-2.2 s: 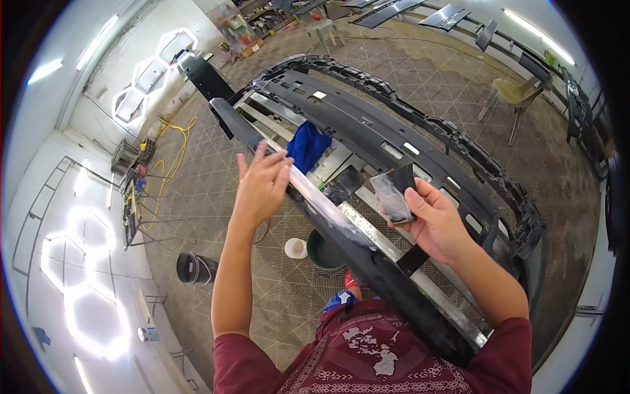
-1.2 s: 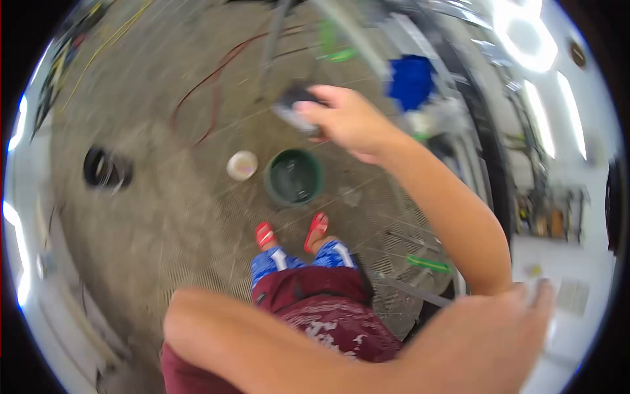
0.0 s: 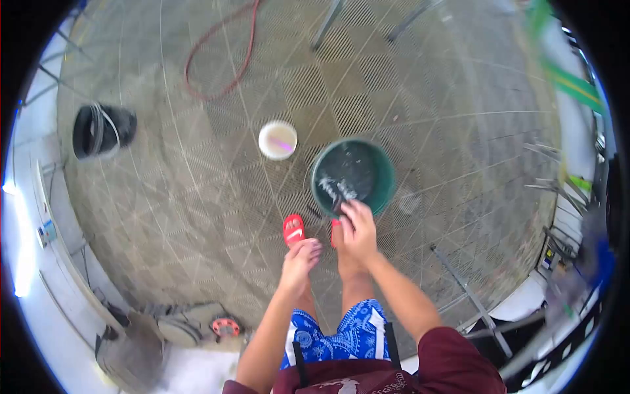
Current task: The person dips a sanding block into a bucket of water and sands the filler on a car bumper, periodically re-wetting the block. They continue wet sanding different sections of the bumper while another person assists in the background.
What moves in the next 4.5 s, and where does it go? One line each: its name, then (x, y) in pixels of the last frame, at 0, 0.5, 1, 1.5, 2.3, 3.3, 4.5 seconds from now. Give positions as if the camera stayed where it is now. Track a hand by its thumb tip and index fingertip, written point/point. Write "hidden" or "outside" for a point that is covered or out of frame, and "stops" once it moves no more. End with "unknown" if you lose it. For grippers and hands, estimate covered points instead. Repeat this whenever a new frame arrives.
black sandpaper-wrapped sanding block: (342, 206) hidden hidden hidden hidden hidden (167, 250)

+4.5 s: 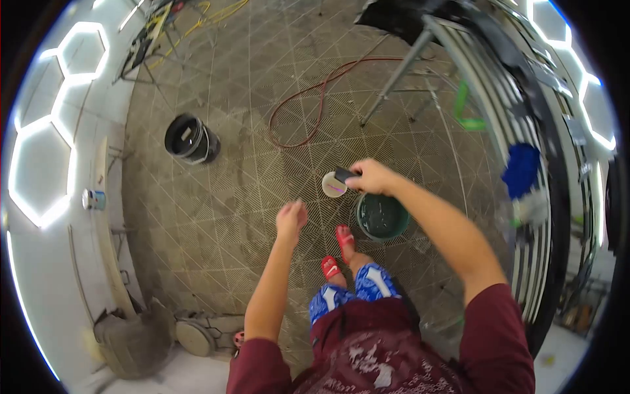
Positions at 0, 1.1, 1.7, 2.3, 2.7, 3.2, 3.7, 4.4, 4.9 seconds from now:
black sandpaper-wrapped sanding block: (345, 175) (335, 180) (396, 253) (583, 299) (568, 286) (561, 232) (557, 245) (559, 248) (555, 229)
left hand: (298, 200)/(301, 203) (281, 282)/(284, 285) (341, 264)/(341, 269) (582, 209)/(568, 205) (555, 198)/(548, 206) (547, 202)/(546, 208) (540, 201)/(544, 205) (543, 150)/(521, 148) (532, 145)/(516, 146)
right hand: (348, 183)/(350, 180) (337, 186)/(337, 181) (395, 268)/(397, 247) (586, 305)/(586, 294) (570, 294)/(567, 285) (557, 243)/(560, 232) (554, 257)/(558, 246) (557, 255)/(563, 241) (553, 242)/(557, 229)

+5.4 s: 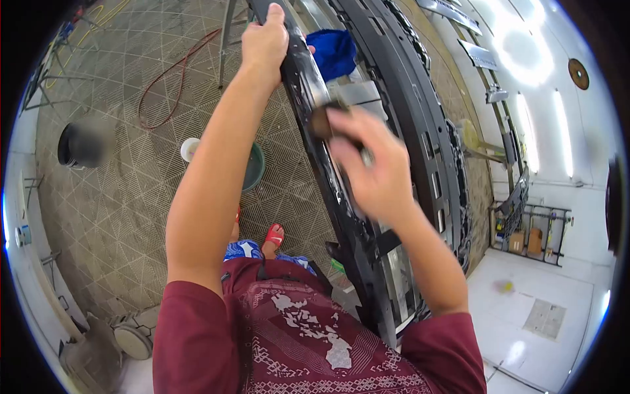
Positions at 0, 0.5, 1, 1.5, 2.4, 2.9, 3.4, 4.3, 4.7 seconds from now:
black sandpaper-wrapped sanding block: (331, 122) (368, 211) (365, 187) (341, 116) (328, 85) (323, 119) (348, 173) (372, 223) (353, 192)
left hand: (273, 1)/(282, 21) (275, 5)/(292, 25) (274, 10)/(291, 28) (273, 6)/(295, 29) (275, 5)/(292, 20) (269, 7)/(280, 23) (272, 9)/(289, 29) (272, 8)/(291, 27) (277, 11)/(297, 36)
right hand: (340, 146)/(333, 117) (369, 228)/(367, 204) (364, 204)/(364, 177) (342, 143)/(342, 114) (333, 104)/(330, 82) (330, 137)/(320, 110) (360, 188)/(344, 161) (376, 235)/(369, 212) (364, 206)/(354, 182)

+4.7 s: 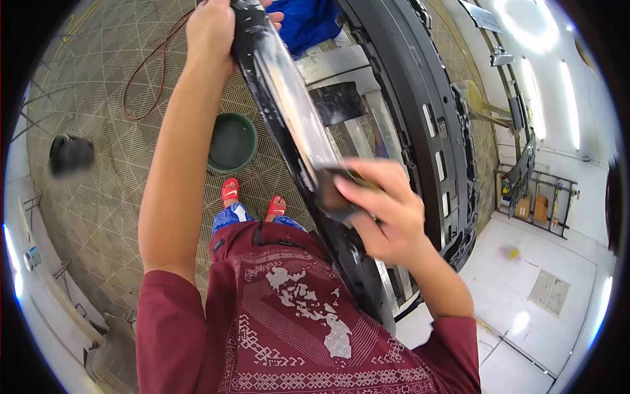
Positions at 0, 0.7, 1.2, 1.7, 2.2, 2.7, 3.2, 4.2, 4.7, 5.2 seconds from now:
black sandpaper-wrapped sanding block: (340, 191) (334, 197) (297, 125) (285, 106) (278, 70) (309, 135) (285, 125) (265, 94) (220, 22) (242, 69)
left hand: outside/(257, 1) outside outside outside outside outside outside outside outside outside
right hand: (355, 204)/(339, 181) (349, 208)/(334, 187) (312, 147)/(299, 117) (305, 128)/(289, 96) (287, 95)/(280, 62) (312, 160)/(305, 126) (289, 149)/(277, 115) (264, 112)/(253, 78) (221, 38)/(221, 12) (251, 94)/(242, 60)

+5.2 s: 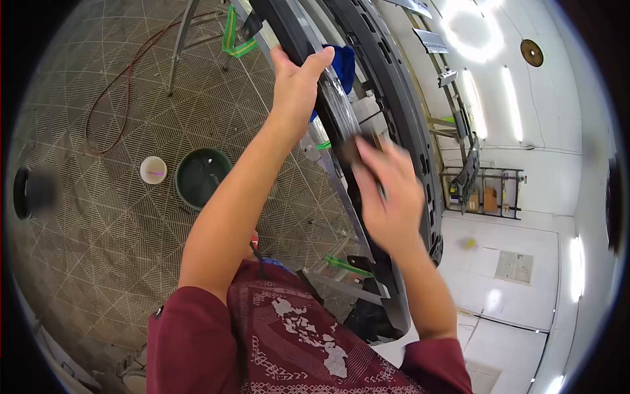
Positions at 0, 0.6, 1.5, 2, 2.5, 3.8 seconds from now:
black sandpaper-wrapped sanding block: (358, 149) (395, 245) (370, 193) (394, 237) (387, 197) (384, 114)
left hand: (330, 49)/(303, 43) (325, 49)/(305, 44) (326, 54)/(312, 50) (333, 51)/(326, 53) (326, 54)/(325, 57) (333, 41)/(322, 45)
right hand: (363, 168)/(363, 144) (392, 245)/(392, 227) (374, 219)/(378, 197) (393, 247)/(394, 228) (384, 213)/(388, 196) (384, 142)/(388, 125)

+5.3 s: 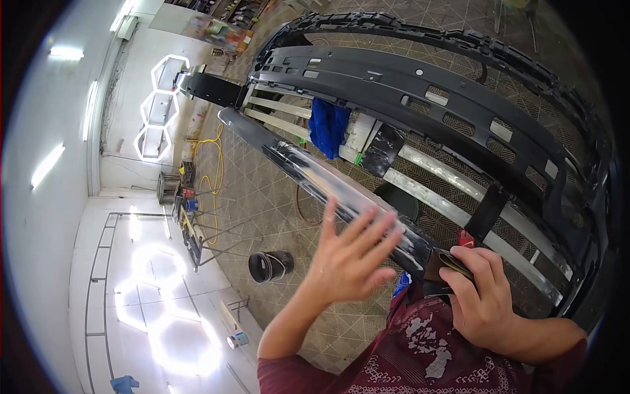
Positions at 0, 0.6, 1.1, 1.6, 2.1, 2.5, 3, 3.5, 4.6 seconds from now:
black sandpaper-wrapped sanding block: (445, 270) (442, 270) (441, 271) (439, 271) (439, 269) (436, 267) (315, 165) (309, 160) (366, 220)
left hand: (391, 263)/(397, 229) (393, 245)/(390, 206) (386, 249)/(385, 215) (374, 232)/(370, 199) (338, 180)/(335, 161) (293, 144)/(288, 148) (278, 143)/(286, 146) (279, 146)/(277, 145) (273, 153)/(284, 150)
right hand: (455, 286)/(449, 266) (449, 289)/(448, 268) (448, 289)/(448, 269) (447, 289)/(445, 270) (446, 288)/(444, 269) (446, 284)/(438, 264) (322, 170)/(314, 158) (322, 170)/(309, 160) (379, 228)/(364, 215)

